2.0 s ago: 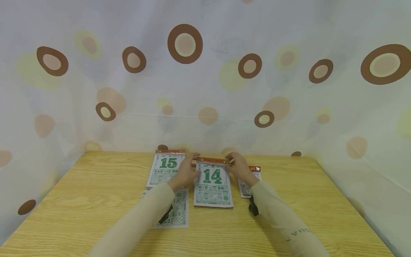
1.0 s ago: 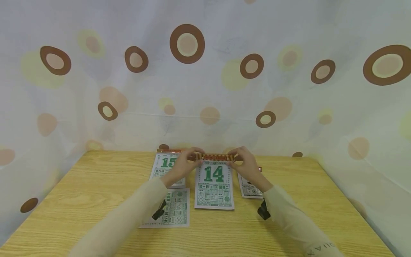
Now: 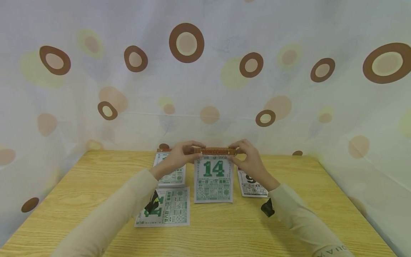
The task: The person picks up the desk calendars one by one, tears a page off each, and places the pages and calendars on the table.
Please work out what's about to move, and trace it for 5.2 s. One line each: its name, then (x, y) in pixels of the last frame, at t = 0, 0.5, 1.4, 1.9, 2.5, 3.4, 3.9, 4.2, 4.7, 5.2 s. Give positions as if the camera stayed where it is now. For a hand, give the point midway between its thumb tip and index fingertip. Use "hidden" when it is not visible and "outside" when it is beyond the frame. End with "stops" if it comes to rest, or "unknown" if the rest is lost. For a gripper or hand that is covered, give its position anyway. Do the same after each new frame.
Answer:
medium green-print tear-off calendar: (214, 176) (214, 169) (212, 164) (212, 161) stops
left hand: (209, 150) (209, 145) (207, 139) (205, 136) (206, 134) stops
right hand: (232, 152) (234, 146) (235, 145) (226, 158) (216, 174) (211, 175) (212, 176) (214, 177) (215, 178) (217, 180)

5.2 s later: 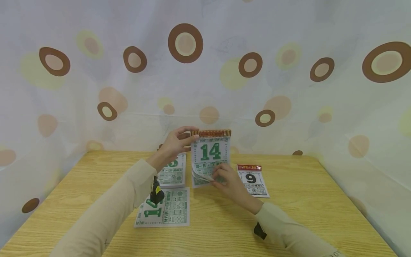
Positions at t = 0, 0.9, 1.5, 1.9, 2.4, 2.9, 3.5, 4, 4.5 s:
medium calendar page with green 14: (211, 160) (210, 158) (215, 156) (218, 156) (219, 155) (220, 156) stops
right hand: (217, 180) (223, 175) (231, 162) (236, 158) (238, 155) (240, 154) (241, 154) stops

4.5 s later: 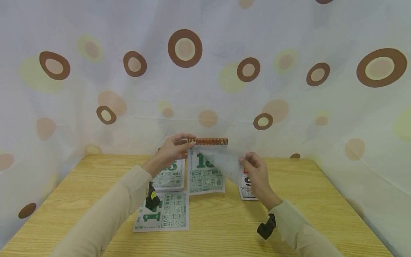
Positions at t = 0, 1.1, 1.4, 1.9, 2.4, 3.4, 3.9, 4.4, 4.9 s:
medium green-print tear-off calendar: (207, 166) (203, 169) (203, 170) (202, 168) (198, 171) (197, 177) (195, 177) (193, 179) (194, 181)
medium calendar page with green 14: (222, 160) (227, 161) (228, 160) (232, 159) (235, 161) (237, 157) (240, 155) (243, 152) (244, 152)
left hand: (200, 140) (196, 141) (196, 142) (194, 141) (191, 142) (193, 146) stops
right hand: (243, 157) (248, 157) (248, 157) (253, 155) (257, 154) (260, 148) (265, 148) (268, 147) (268, 147)

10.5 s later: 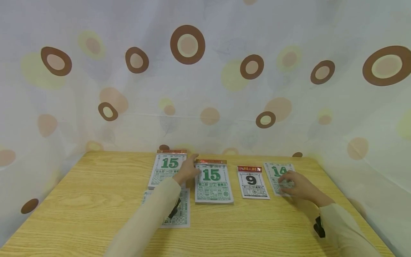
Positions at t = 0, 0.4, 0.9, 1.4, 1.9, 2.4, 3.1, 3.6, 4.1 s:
left hand: (204, 161) (210, 158) (227, 164) (241, 169) (244, 168) (245, 169) (243, 166) (243, 162) (244, 159)
right hand: (281, 184) (276, 177) (269, 171) (264, 168) (262, 168) (260, 169) (261, 166) (262, 162) (262, 159)

